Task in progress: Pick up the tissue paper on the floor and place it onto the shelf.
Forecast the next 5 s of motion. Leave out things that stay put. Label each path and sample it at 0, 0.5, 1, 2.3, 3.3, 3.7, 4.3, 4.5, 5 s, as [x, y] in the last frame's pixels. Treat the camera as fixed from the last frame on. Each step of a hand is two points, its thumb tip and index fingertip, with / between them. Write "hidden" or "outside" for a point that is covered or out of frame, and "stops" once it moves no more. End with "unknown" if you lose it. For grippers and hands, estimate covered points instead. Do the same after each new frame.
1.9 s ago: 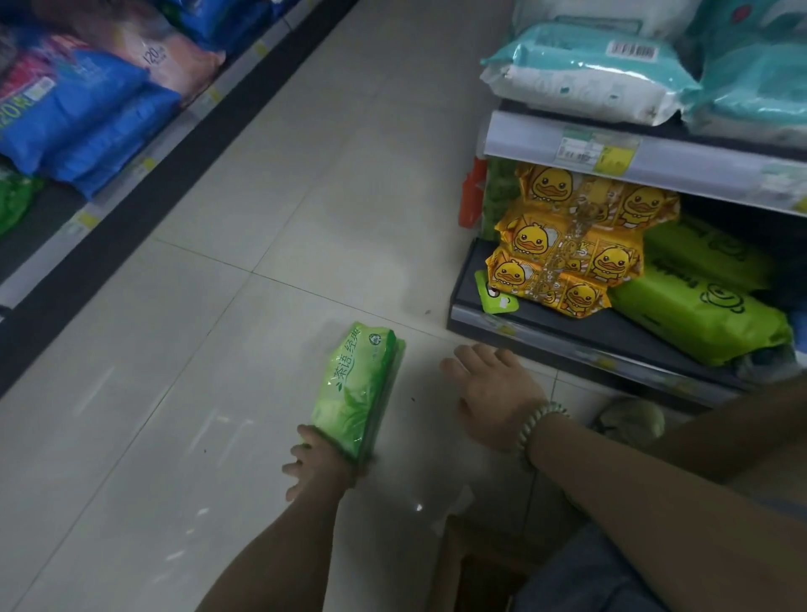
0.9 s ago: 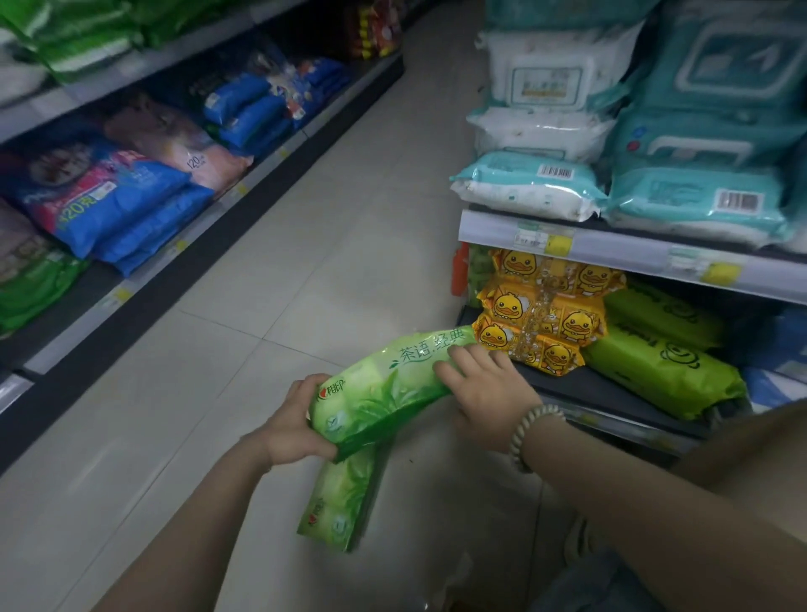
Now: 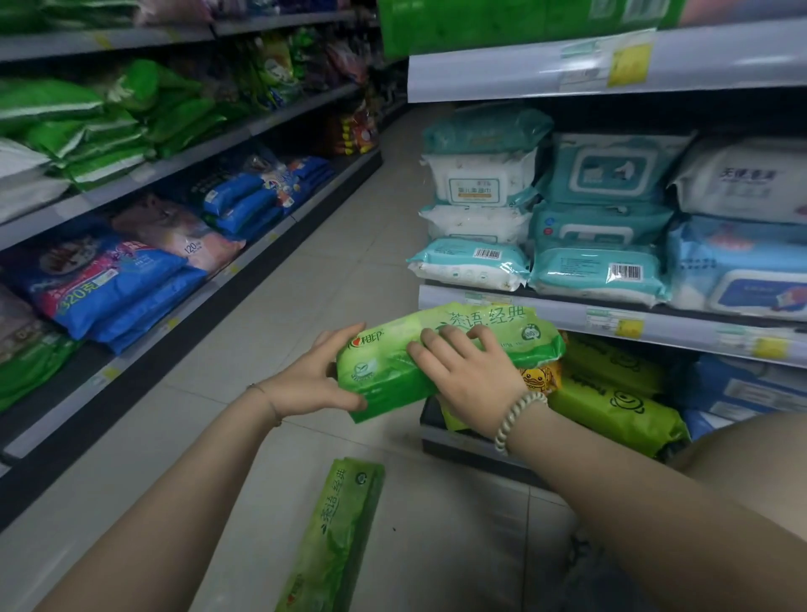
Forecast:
crumpled green tissue pack: [448, 355] [430, 359] [401, 419] [403, 450] [424, 392] [428, 354] [455, 324] [462, 320] [472, 260]
long green tissue pack: [332, 540] [332, 540] [332, 540] [322, 537] [254, 418] [254, 351] [314, 231] [342, 175] outside
left hand: [362, 404]/[370, 326] [360, 416]/[334, 340] [332, 497]/[304, 446] [331, 574]/[329, 593] [229, 448]/[227, 445] [208, 376]/[219, 368] [232, 260]/[256, 258] [237, 202]/[270, 208] [250, 3]/[296, 20]
right hand: [445, 381]/[423, 341] [422, 373]/[404, 339] [389, 431]/[380, 411] [396, 449]/[388, 439] [417, 410]/[401, 381] [429, 382]/[406, 345] [455, 357]/[432, 314] [460, 353]/[438, 307] [465, 323]/[444, 243]

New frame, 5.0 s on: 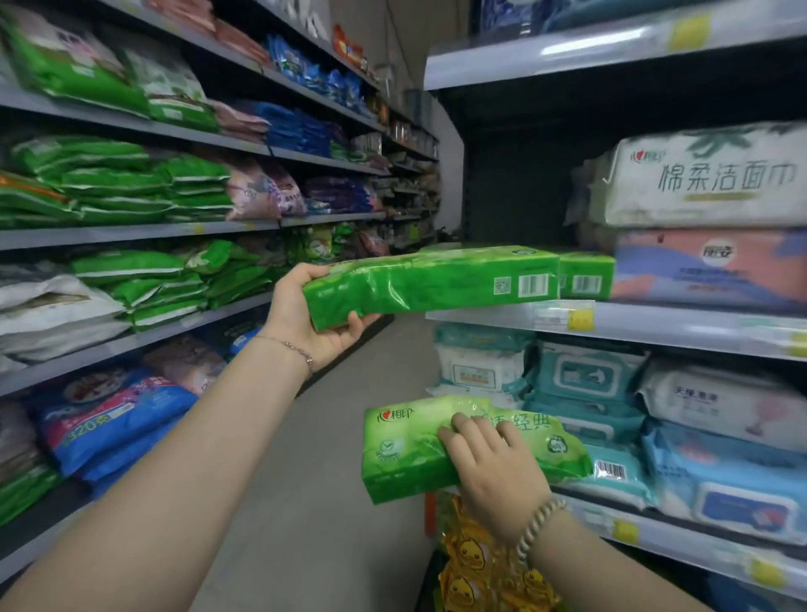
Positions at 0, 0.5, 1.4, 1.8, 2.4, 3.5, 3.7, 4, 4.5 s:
crumpled green tissue pack: [472, 447] [491, 435] [543, 427] [518, 431] [443, 488] [396, 582] [400, 603] outside outside
long green tissue pack: [431, 284] [482, 235] [497, 234] [497, 234] [497, 234] hidden hidden hidden hidden
left hand: [336, 273]/[361, 280] [398, 210]/[412, 227] [430, 313]/[416, 299] [450, 415]/[440, 402] [356, 470]/[362, 482] [328, 584]/[348, 588] [335, 601]/[352, 608] outside outside
right hand: [465, 507]/[449, 430] [485, 479]/[470, 416] [532, 475]/[520, 417] [509, 472]/[497, 424] [429, 503]/[418, 471] outside [389, 591]/[411, 611] [377, 606]/[403, 607] outside

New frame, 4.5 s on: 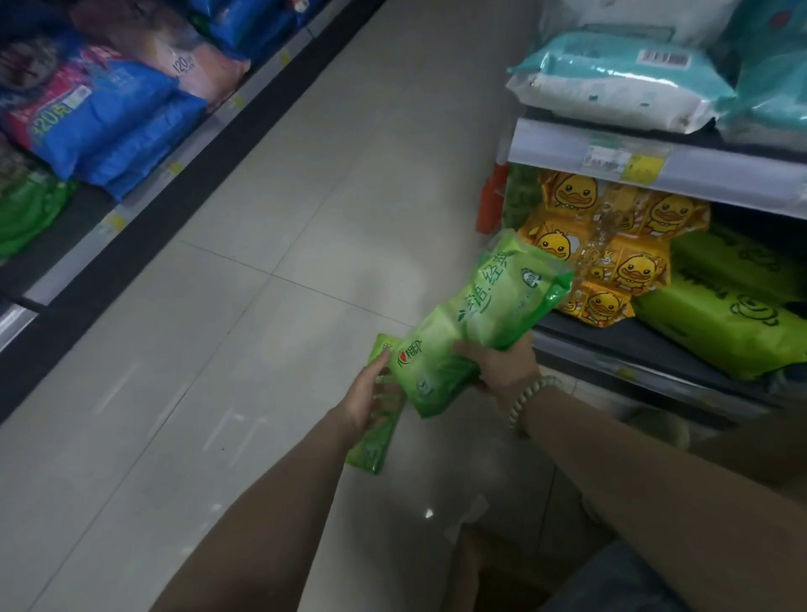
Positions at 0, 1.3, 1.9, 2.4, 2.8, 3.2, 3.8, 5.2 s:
crumpled green tissue pack: [480, 321] [466, 348] [474, 347] [480, 347] [480, 344] [489, 332] [500, 292] [718, 106]
long green tissue pack: [376, 423] [385, 390] [387, 386] [396, 394] [397, 388] [393, 379] [368, 366] outside
left hand: [388, 348]/[403, 373] [405, 455]/[372, 448] [417, 464]/[400, 454] [403, 455]/[389, 463] [385, 449]/[373, 449] [386, 427]/[352, 425] [350, 354]/[333, 353] [256, 55]/[295, 73]
right hand: [451, 340]/[482, 320] [454, 377]/[469, 349] [461, 376]/[479, 346] [465, 374]/[485, 346] [466, 371]/[487, 341] [472, 359]/[494, 326] [481, 320]/[501, 293] [653, 138]/[715, 94]

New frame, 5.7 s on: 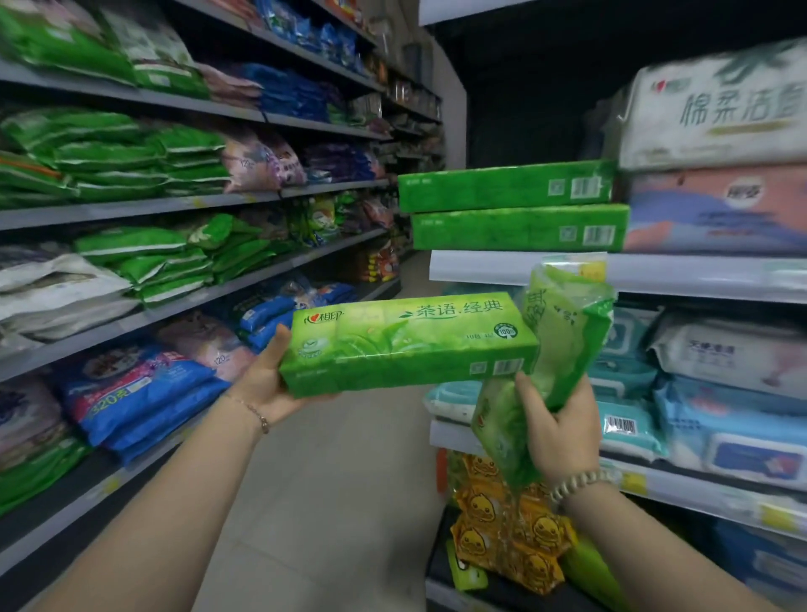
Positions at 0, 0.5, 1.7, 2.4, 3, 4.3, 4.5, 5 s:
crumpled green tissue pack: [545, 368] [581, 325] [660, 284] [666, 284] [639, 276] [616, 292] [608, 290] [623, 232]
long green tissue pack: [409, 342] [444, 288] [502, 223] [514, 209] [484, 188] [507, 175] [511, 157] [511, 157]
left hand: [289, 335]/[343, 329] [341, 292]/[344, 261] [415, 228]/[408, 212] [437, 211]/[412, 206] [406, 185]/[393, 177] [452, 192]/[430, 193] [492, 214]/[481, 206] [569, 359]/[546, 270]
right hand: [516, 370]/[529, 366] [553, 319]/[567, 311] [639, 279]/[647, 272] [640, 276]/[654, 267] [613, 270]/[621, 257] [602, 287]/[608, 273] [596, 278]/[604, 263] [612, 233]/[657, 200]

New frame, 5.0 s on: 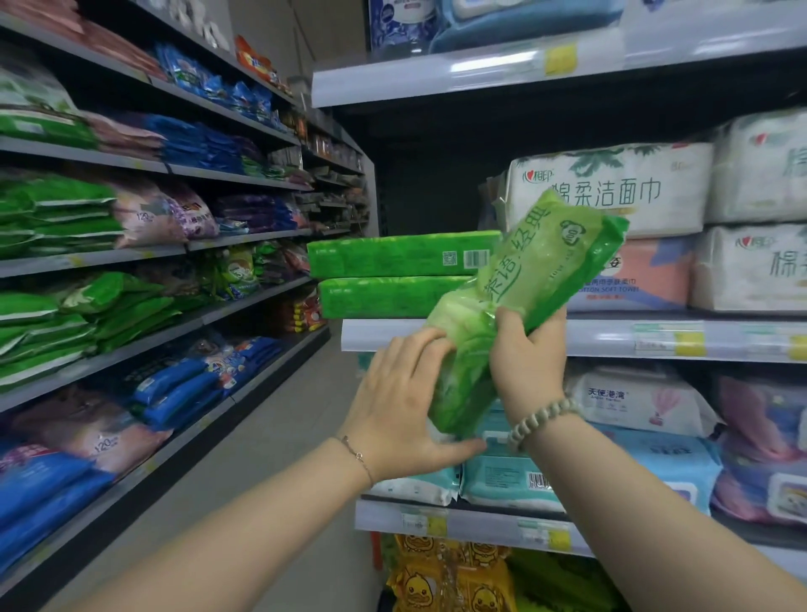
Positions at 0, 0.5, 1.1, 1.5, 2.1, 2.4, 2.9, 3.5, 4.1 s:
crumpled green tissue pack: [517, 307] [444, 278] [421, 270] [419, 262] [417, 257] [418, 258] [415, 256] [409, 261] [405, 261]
left hand: [482, 437]/[452, 345] [346, 330]/[365, 272] [331, 306]/[351, 255] [330, 294]/[351, 246] [329, 279]/[357, 239] [329, 282]/[360, 232] [359, 287]/[362, 225] [328, 229]/[347, 237] [335, 235]/[333, 243]
right hand: [508, 307]/[542, 275] [423, 290]/[446, 322] [438, 289]/[373, 258] [431, 274]/[366, 246] [446, 259]/[398, 234] [446, 264]/[400, 238] [433, 282]/[428, 233] [442, 269]/[429, 244] [441, 261]/[379, 233]

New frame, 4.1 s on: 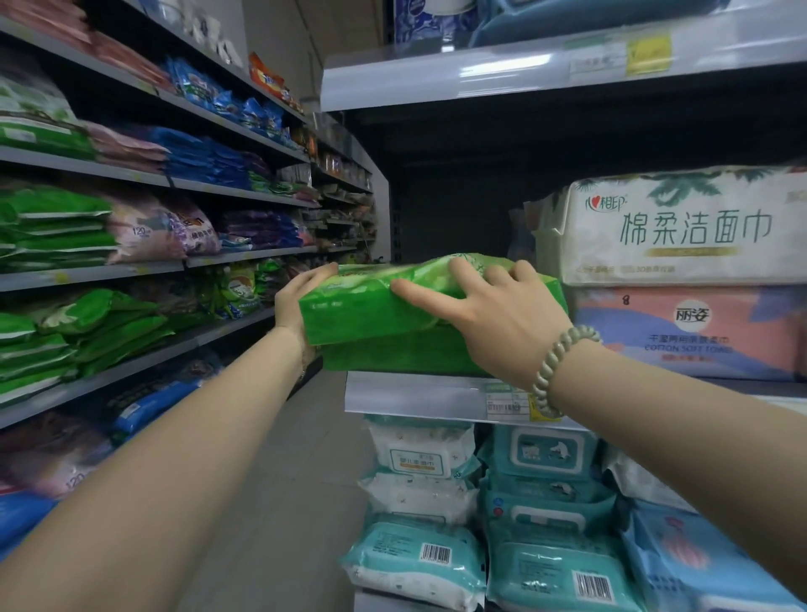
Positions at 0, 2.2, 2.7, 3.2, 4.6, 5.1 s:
crumpled green tissue pack: [426, 300] [408, 309] [416, 305] [417, 302] [438, 303] [440, 300]
long green tissue pack: hidden [456, 267] [413, 265] [374, 264] [411, 264] [398, 264]
left hand: [342, 265]/[339, 273] [309, 275]/[325, 281] unknown
right hand: [474, 305]/[399, 269] [380, 335]/[345, 292] [417, 327]/[360, 282] [424, 319]/[362, 278] [432, 319]/[383, 272] [433, 324]/[382, 272]

